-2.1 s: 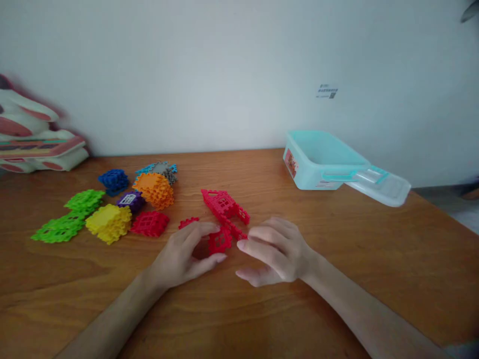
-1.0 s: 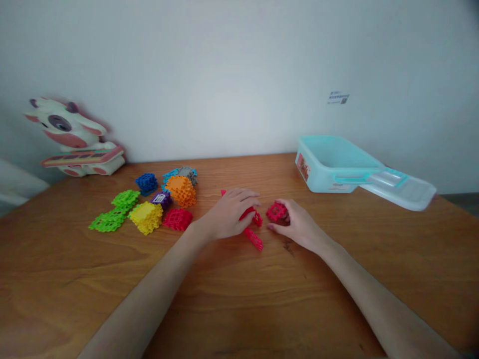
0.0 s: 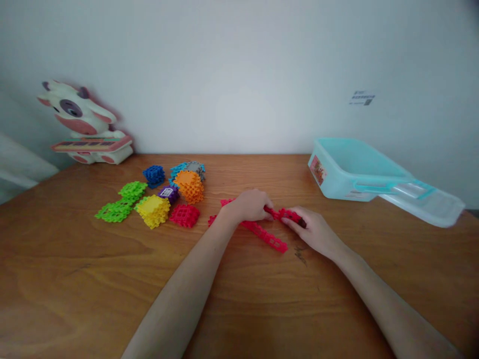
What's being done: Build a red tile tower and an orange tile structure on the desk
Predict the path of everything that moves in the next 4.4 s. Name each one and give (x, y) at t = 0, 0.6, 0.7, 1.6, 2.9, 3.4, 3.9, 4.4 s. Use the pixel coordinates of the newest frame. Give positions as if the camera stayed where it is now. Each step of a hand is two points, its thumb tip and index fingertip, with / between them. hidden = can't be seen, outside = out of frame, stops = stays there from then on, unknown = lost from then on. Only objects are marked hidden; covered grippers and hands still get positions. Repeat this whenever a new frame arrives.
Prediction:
red square tile: (292, 215) (289, 218) (289, 219) (284, 219) (276, 220) (284, 222) (282, 223) (290, 222)
left hand: (270, 216)/(271, 217) (270, 217)/(270, 216) (270, 216)/(270, 217) (269, 217)/(271, 217) (256, 236)/(262, 221) (251, 234)/(262, 216) (250, 232)/(261, 216) (250, 234)/(260, 221)
right hand: (283, 217)/(281, 219) (279, 219)/(278, 223) (279, 219)/(277, 222) (275, 219)/(274, 218) (270, 234)/(272, 235) (265, 231)/(263, 231) (264, 235)/(260, 224) (276, 219)/(275, 212)

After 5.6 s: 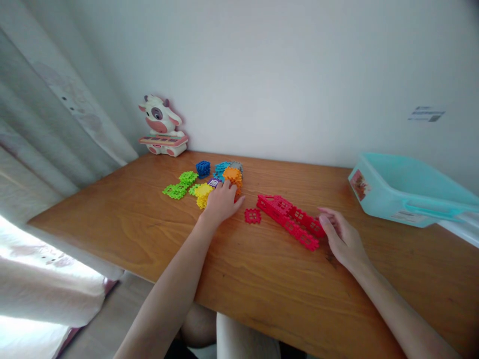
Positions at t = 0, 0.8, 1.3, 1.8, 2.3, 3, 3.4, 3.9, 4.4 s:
stack of orange tiles: (234, 178) (250, 195) (253, 196) (255, 196) (262, 196) (252, 191) (248, 186) (244, 187) (244, 187)
orange square tile: hidden (309, 199) (309, 199) (301, 193) (285, 191) (261, 184) (259, 184) hidden hidden
left hand: (243, 196)/(234, 194) (243, 199)/(239, 192) (250, 207)/(251, 196) (249, 205)/(258, 187) (251, 200)/(258, 194) (251, 198)/(246, 192) (249, 204)/(247, 193) (246, 201)/(242, 198) (258, 223)/(257, 213)
right hand: (320, 216)/(317, 210) (320, 216)/(317, 213) (319, 202)/(318, 198) (294, 198)/(296, 193) (281, 198)/(280, 194) (257, 193)/(260, 191) (255, 190)/(258, 192) (274, 192)/(275, 191) (290, 216)/(295, 205)

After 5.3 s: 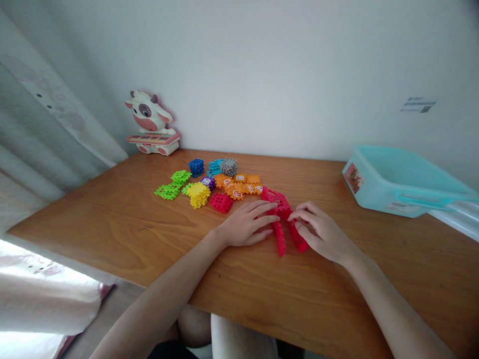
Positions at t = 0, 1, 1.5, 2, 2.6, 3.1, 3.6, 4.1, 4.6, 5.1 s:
red tile tower: (283, 214) (281, 213) (283, 211) (283, 211) (283, 211) (281, 213) (282, 213) (282, 214) (284, 214) (281, 204)
red square tile: hidden hidden hidden hidden hidden hidden hidden hidden (252, 204) (286, 225)
left hand: (271, 233)/(279, 220) (271, 235)/(283, 221) (272, 235)/(285, 218) (271, 233)/(284, 217) (270, 234)/(282, 218) (238, 195)/(230, 193) (231, 202)/(223, 198) (232, 202)/(227, 200) (261, 206)/(261, 197) (281, 225)/(283, 215)
right hand: (296, 222)/(288, 221) (281, 237)/(288, 242) (284, 226)/(287, 231) (285, 223)/(287, 232) (279, 224)/(289, 229) (294, 215)/(298, 223) (293, 215)/(299, 223) (298, 211)/(301, 216) (291, 222)/(296, 206) (281, 230)/(282, 210)

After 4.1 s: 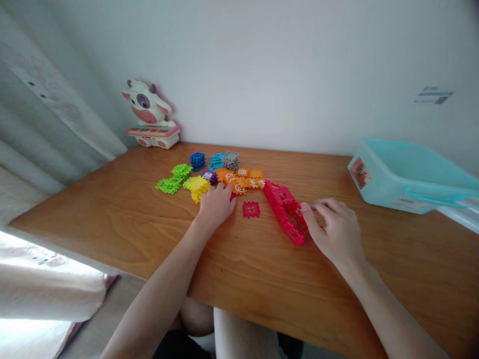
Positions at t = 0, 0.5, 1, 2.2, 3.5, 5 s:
red tile tower: (287, 209) (290, 209) (287, 199) (294, 211) (293, 206) (295, 210)
red square tile: hidden (256, 199) (291, 221) (336, 210) (317, 243) (324, 238)
left hand: (235, 197)/(230, 195) (265, 201)/(265, 191) (286, 220)/(288, 211) (278, 244)/(303, 232) (283, 241)/(306, 228) (284, 214)/(292, 213)
right hand: (303, 206)/(306, 212) (296, 217)/(303, 201) (286, 226)/(289, 205) (330, 213)/(332, 203) (317, 239)/(312, 238) (313, 233)/(311, 237)

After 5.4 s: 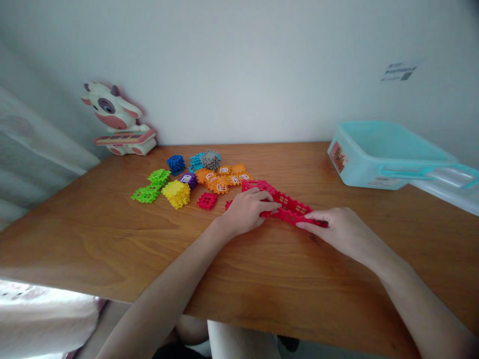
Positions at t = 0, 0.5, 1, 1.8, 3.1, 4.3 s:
red square tile: (315, 221) (313, 222) (305, 230) (301, 248) stops
red square tile: hidden hidden hidden (244, 201) (330, 186) (330, 220)
red square tile: hidden hidden (254, 205) (248, 203) (291, 187) (294, 202)
left hand: (268, 210)/(280, 208) (271, 211)/(280, 207) (267, 202)/(271, 198) (255, 190)/(265, 194) (299, 203)/(298, 189) (294, 207)/(290, 210)
right hand: (298, 222)/(299, 229) (295, 220)/(295, 225) (285, 227)/(282, 224) (312, 207)/(307, 208) (330, 182)/(337, 176) (320, 223)/(317, 225)

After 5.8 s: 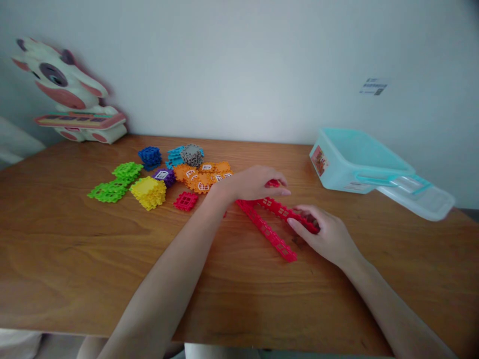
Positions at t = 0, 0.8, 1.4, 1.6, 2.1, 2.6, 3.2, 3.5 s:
red square tile: (274, 183) (307, 192) (334, 199) (331, 197) (331, 196) (329, 197) (326, 198) (325, 199)
red square tile: (186, 201) (186, 201) (186, 201) (186, 201) (193, 201) (192, 201) (204, 196) (213, 203)
left hand: (289, 194)/(285, 190) (353, 223)/(339, 202) (312, 250)/(294, 231) (276, 200)/(268, 195) (203, 202)/(195, 187) (195, 202)/(192, 194) (213, 198)/(210, 190) (218, 205)/(214, 193)
right hand: (291, 219)/(294, 210) (320, 218)/(321, 220) (328, 205)/(337, 193) (327, 202)/(336, 191) (325, 202)/(337, 186) unknown

